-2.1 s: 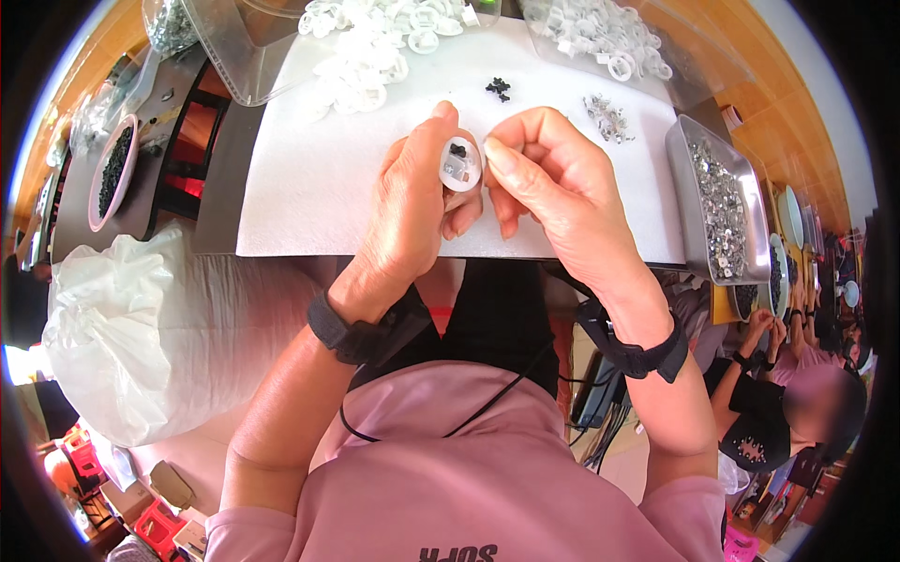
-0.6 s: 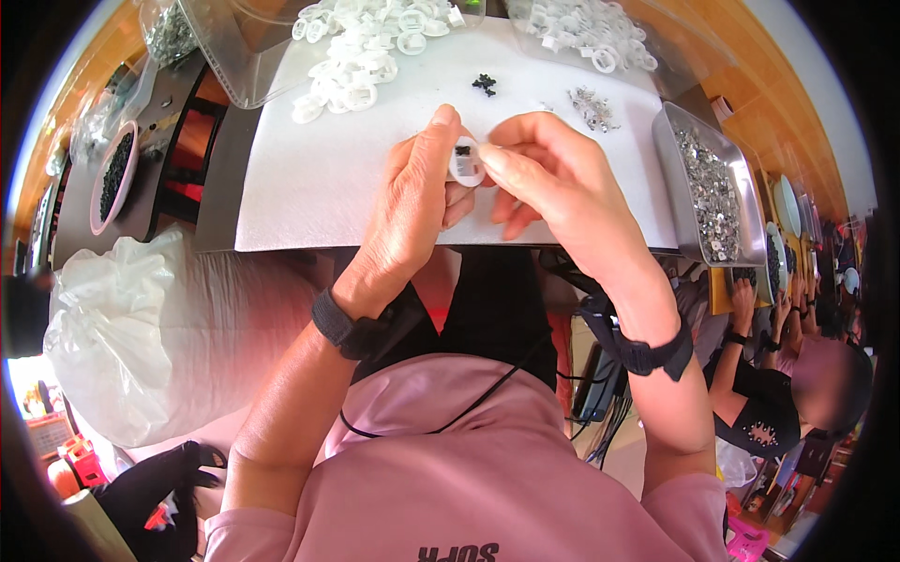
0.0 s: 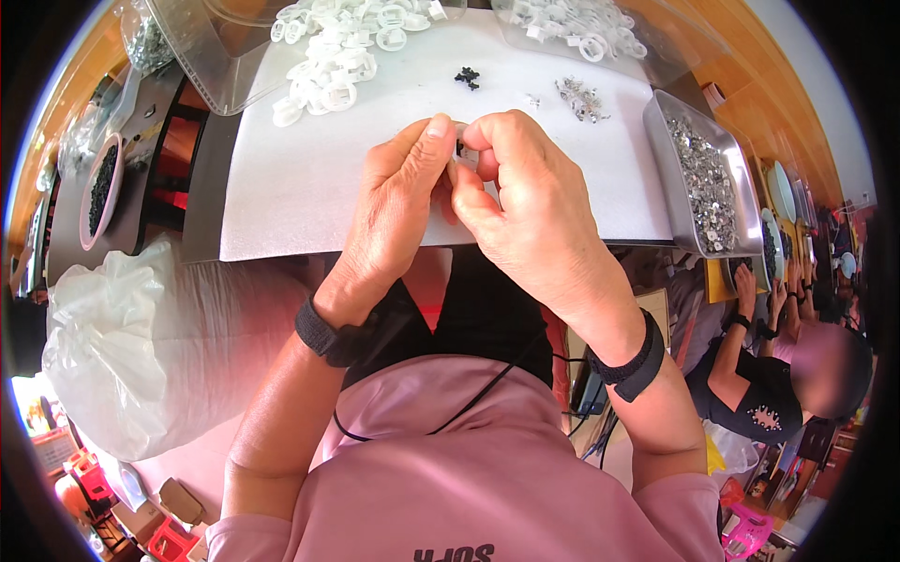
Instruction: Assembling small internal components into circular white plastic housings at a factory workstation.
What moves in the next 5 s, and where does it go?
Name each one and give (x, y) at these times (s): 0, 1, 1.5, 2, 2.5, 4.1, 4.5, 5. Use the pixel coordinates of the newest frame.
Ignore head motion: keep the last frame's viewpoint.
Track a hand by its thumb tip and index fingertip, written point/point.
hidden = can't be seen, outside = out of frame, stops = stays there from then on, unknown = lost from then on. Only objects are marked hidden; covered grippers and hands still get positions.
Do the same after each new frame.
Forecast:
left hand: (436, 113)/(462, 163) (438, 115)/(479, 151) (435, 113)/(466, 158) (430, 112)/(468, 128) (439, 113)/(473, 127) (427, 109)/(463, 131) (423, 108)/(460, 123) (429, 116)/(464, 134)

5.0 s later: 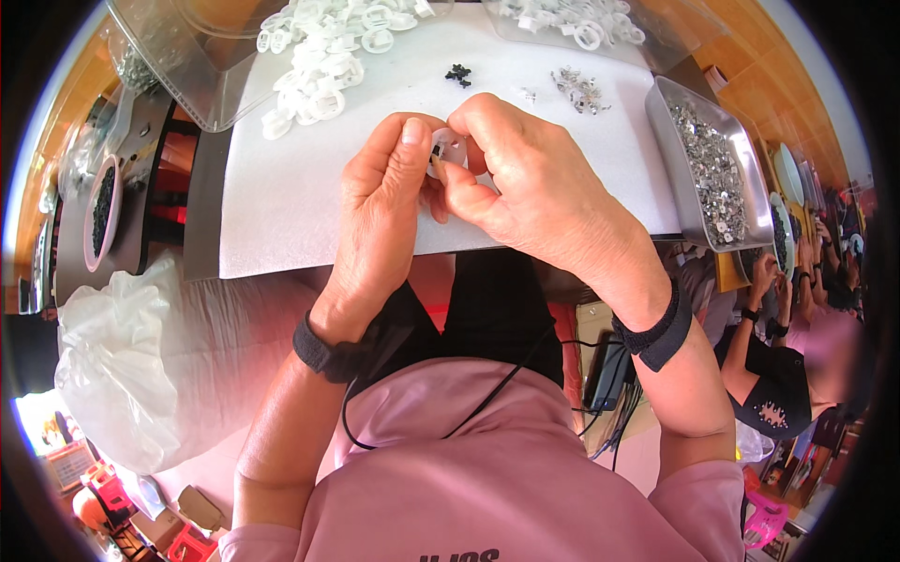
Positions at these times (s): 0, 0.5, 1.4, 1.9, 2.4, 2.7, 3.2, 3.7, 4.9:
round white plastic housing with black insert: (446, 152) (445, 142) outside hidden hidden hidden hidden hidden hidden
round white plastic housing: hidden hidden hidden hidden (401, 114) (432, 131) (462, 133) (456, 141) (456, 147)
left hand: (415, 120)/(454, 135) (416, 113)/(455, 133) (444, 141)/(465, 125) (463, 158)/(486, 156) (391, 115)/(443, 113) (410, 124)/(448, 111) (434, 138)/(459, 120) (410, 115)/(466, 128) (427, 136)/(450, 134)
right hand: (449, 169)/(474, 144) (447, 160)/(471, 138) outside (396, 44)/(385, 37) (415, 113)/(428, 117) (447, 139)/(440, 129) (476, 134)/(474, 132) (477, 127)/(453, 129) (565, 94)/(558, 83)

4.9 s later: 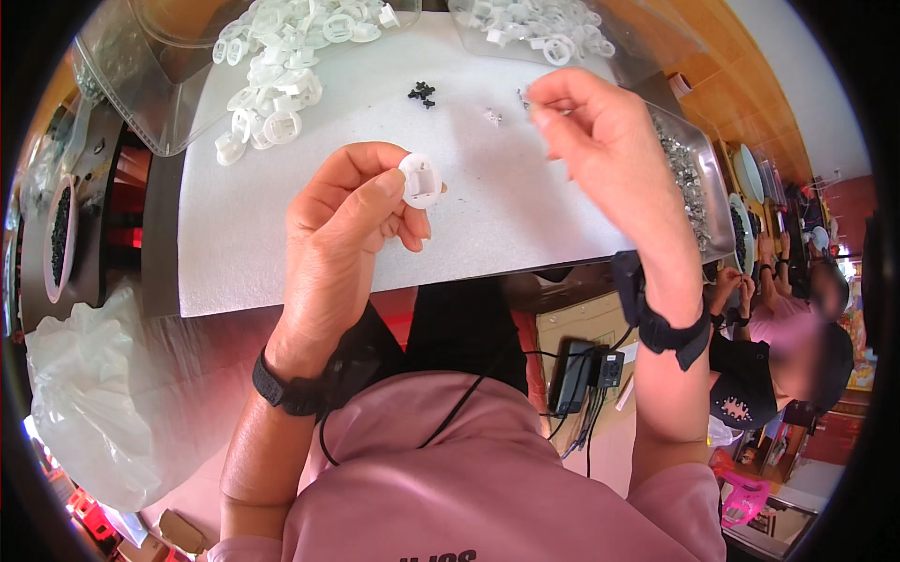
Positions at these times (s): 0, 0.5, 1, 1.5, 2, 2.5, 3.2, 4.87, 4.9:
round white plastic housing: (419, 180) (419, 176) (415, 173) (414, 173) (410, 175) (410, 175) (399, 172) (408, 188) (410, 188)
tiny silver metal component: hidden hidden hidden (484, 151) hidden hidden (405, 171) hidden hidden
left hand: (389, 170)/(412, 164) (395, 168)/(415, 163) (393, 166)/(413, 159) (385, 167)/(408, 160) (382, 166)/(404, 158) (383, 170)/(404, 161) (362, 154)/(401, 155) (379, 169)/(403, 175) (381, 170)/(405, 176)
right hand: (534, 119)/(526, 106) (514, 120)/(516, 109) (508, 116)/(520, 120) (492, 149)/(501, 154) (520, 133)/(523, 130) (504, 151)/(514, 146) (421, 177)/(433, 173) (426, 194)/(428, 204) (426, 194)/(431, 204)

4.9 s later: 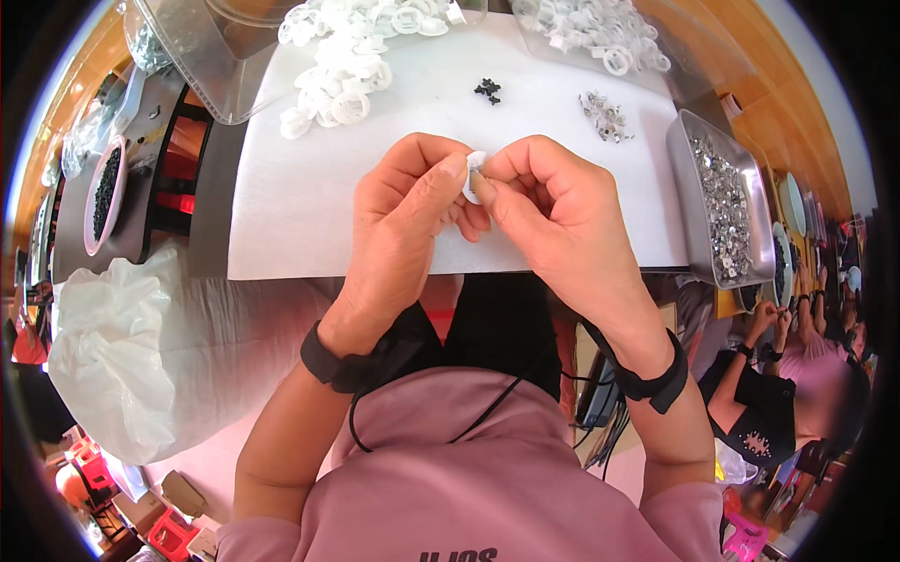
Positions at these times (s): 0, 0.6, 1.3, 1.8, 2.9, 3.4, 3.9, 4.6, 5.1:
left hand: (451, 156)/(472, 164) (462, 159)/(478, 165) (459, 153)/(472, 160) (446, 142)/(486, 156) (464, 150)/(497, 160) (459, 151)/(496, 161) (447, 140)/(492, 160) (438, 139)/(490, 162) (435, 141)/(487, 160)
right hand: (492, 184)/(495, 194) (500, 191)/(498, 203) (478, 181)/(482, 191) (489, 180)/(495, 181) (523, 113)/(529, 126) (397, 50)/(373, 41) (446, 55)/(437, 47) (524, 99)/(512, 99) (514, 111)/(520, 109)

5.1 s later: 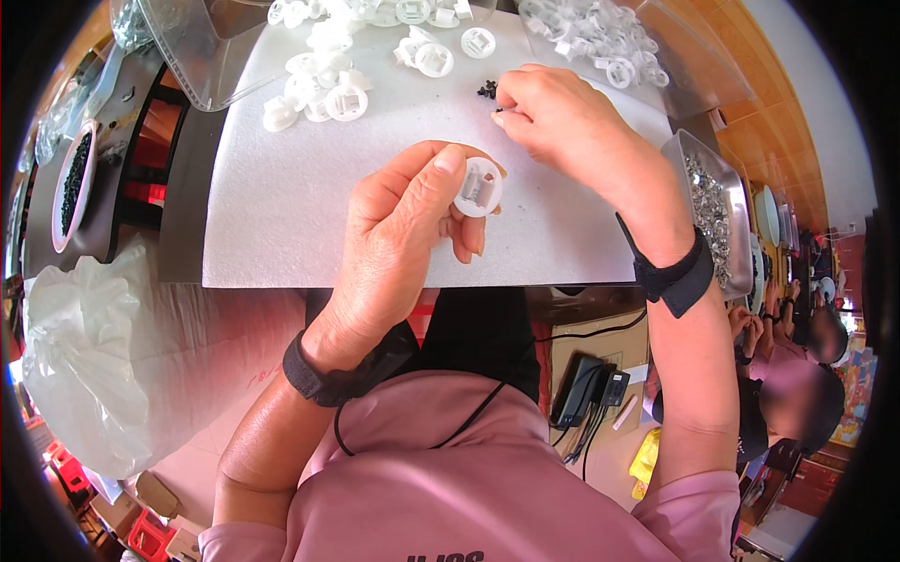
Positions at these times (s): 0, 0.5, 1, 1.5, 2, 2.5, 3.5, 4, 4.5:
round white plastic housing: (478, 187) (478, 183) (475, 183) (473, 183) (472, 186) (469, 187) (461, 186) (449, 174) (455, 181)
tiny black plastic insert: hidden hidden hidden (508, 142) (511, 160) (512, 161) (457, 154) hidden hidden
left hand: (443, 147)/(492, 170) (445, 145)/(495, 169) (452, 144)/(487, 183) (444, 140)/(490, 150) (445, 138)/(492, 165) (443, 134)/(483, 177) (442, 130)/(473, 170) (441, 133)/(464, 158) (448, 137)/(468, 148)
right hand: (515, 116)/(520, 114) (515, 112)/(521, 105) (511, 110)/(522, 105) (521, 137)/(513, 148) (532, 157)/(511, 152) (512, 180)/(512, 168) (476, 175)/(465, 160) (461, 162)/(455, 155) (480, 174)/(470, 171)

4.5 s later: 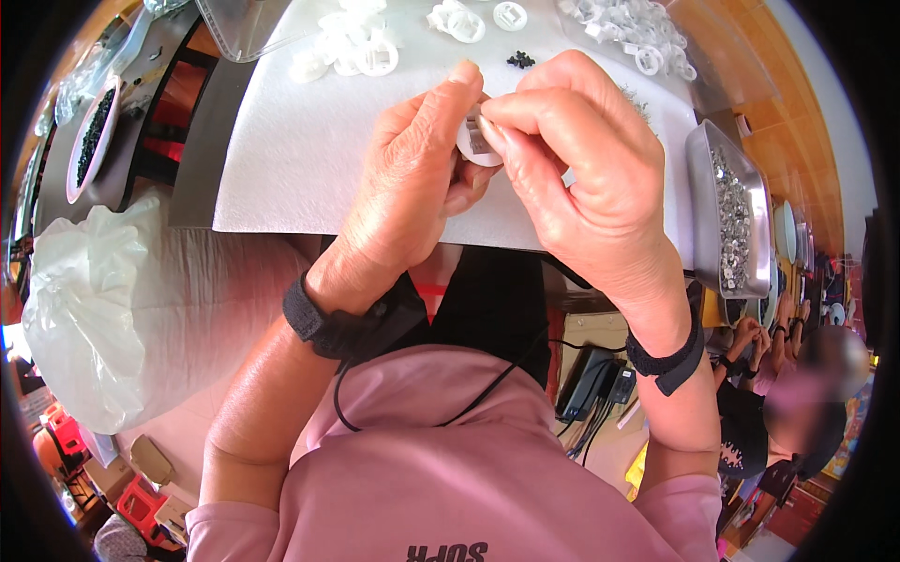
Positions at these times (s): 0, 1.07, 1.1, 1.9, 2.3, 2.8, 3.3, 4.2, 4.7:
round white plastic housing: (481, 138) (491, 134) (491, 134) (502, 139) (502, 144) (496, 146) (496, 144) (505, 155) (511, 163)
tiny black plastic insert: hidden hidden hidden (495, 123) (499, 124) (495, 130) (491, 130) (499, 144) hidden
left hand: (476, 91)/(496, 108) (488, 65)/(494, 126) (485, 63)/(494, 125) (493, 75)/(508, 116) (495, 72)/(505, 139) (488, 74)/(506, 139) (483, 69)/(506, 137) (489, 82)/(513, 142) (507, 90)/(519, 153)
right hand: (507, 126)/(498, 118) (520, 118)/(520, 115) (522, 119)/(521, 116) (504, 121)/(517, 132) (522, 119)/(528, 122) (517, 143)/(527, 136) (520, 117)/(530, 126) (520, 140)/(523, 161) (527, 154)/(526, 170)

